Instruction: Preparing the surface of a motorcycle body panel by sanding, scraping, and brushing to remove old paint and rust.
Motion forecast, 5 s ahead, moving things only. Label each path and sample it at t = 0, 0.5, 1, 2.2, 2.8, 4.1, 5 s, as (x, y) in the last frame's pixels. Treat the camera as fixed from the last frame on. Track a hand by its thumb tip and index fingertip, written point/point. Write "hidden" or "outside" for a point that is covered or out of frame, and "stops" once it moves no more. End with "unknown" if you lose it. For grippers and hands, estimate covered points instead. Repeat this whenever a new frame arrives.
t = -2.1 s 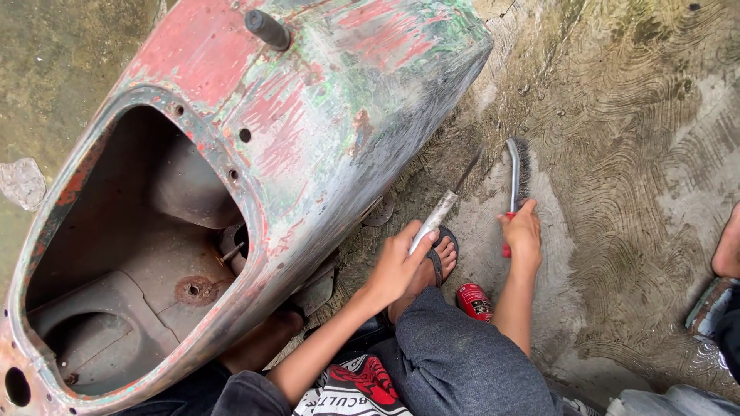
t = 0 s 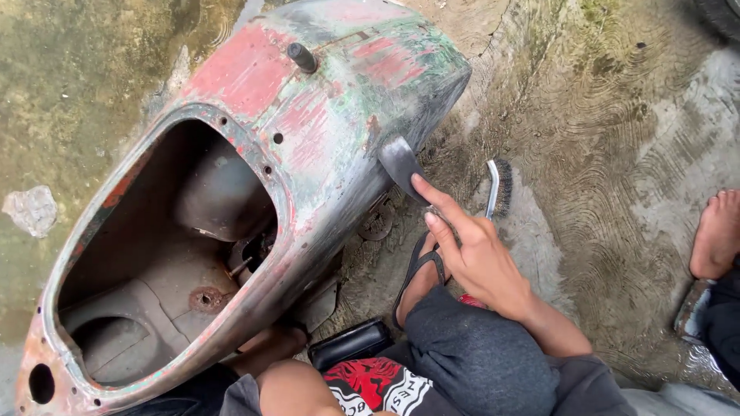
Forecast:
metal-handled paint scraper: (437, 215) (427, 214) (428, 211) (418, 210) (415, 212) (421, 212) (423, 211)
right hand: (433, 223)/(415, 180) (425, 222)/(408, 177) (426, 223)/(413, 177) (418, 227)/(408, 176) (422, 232)/(407, 178) stops

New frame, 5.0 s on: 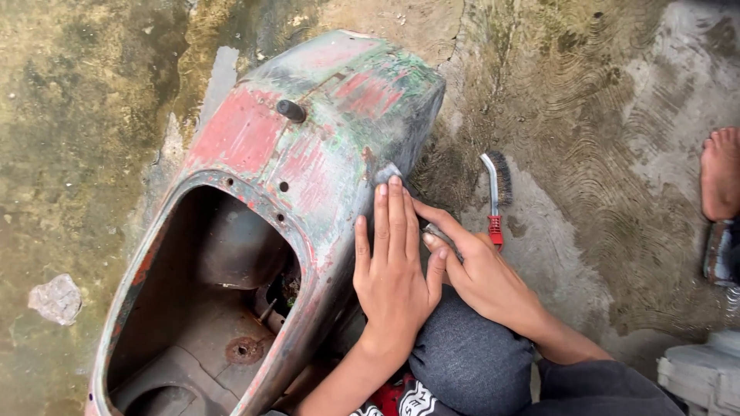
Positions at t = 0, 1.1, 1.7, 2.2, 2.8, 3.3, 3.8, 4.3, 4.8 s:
left hand: (443, 244)/(400, 190) (451, 243)/(404, 190) (447, 239)/(406, 186) (455, 242)/(409, 188) (453, 236)/(407, 183) stops

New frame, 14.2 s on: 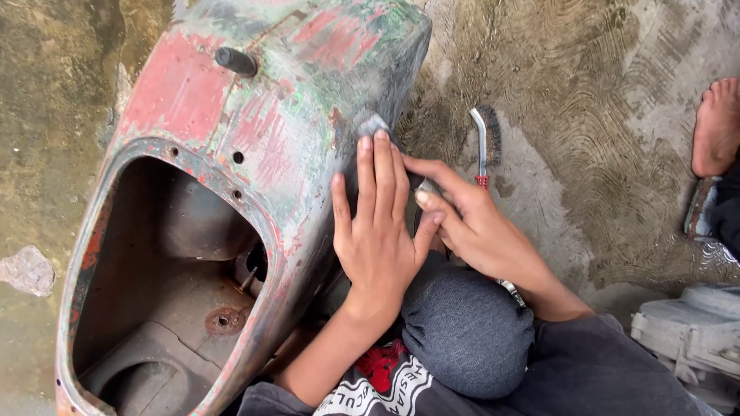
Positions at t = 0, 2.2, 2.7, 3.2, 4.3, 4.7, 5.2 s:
metal-handled paint scraper: (425, 186) hidden hidden outside outside outside outside
wire brush with red handle: (483, 158) (483, 158) (483, 158) (483, 158) (499, 144) (512, 133) (462, 66)
left hand: (442, 203)/(390, 142) (412, 279)/(390, 286) (417, 274)/(392, 275) outside/(350, 373) outside/(46, 410) outside/(67, 389) outside/(61, 387)

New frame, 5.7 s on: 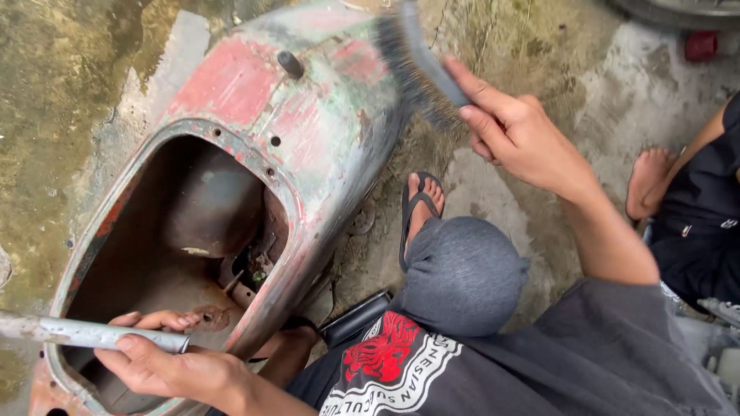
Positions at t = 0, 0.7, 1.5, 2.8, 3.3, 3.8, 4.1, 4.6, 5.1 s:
metal-handled paint scraper: (52, 329) (48, 323) (72, 310) (63, 311) (247, 206) (400, 134) (451, 110) (452, 103) (444, 109)
wire brush with red handle: (445, 81) (426, 89) (396, 155) (449, 177) (451, 190) stops
left hand: (113, 346)/(131, 323) (131, 345)/(146, 318) (140, 342)/(160, 324) (143, 341)/(161, 326) (320, 262)/(315, 248) (227, 300)/(200, 276) (222, 307)/(216, 292) (267, 276)/(235, 255) (282, 280)/(251, 288)
right hand: (466, 114)/(446, 64) (443, 110)/(434, 69) (415, 174)/(410, 149) (454, 167)/(467, 140) (239, 277)/(198, 222) (413, 69)/(409, 79) (418, 119)/(399, 78) (410, 125)/(392, 114) (404, 127)/(387, 113)

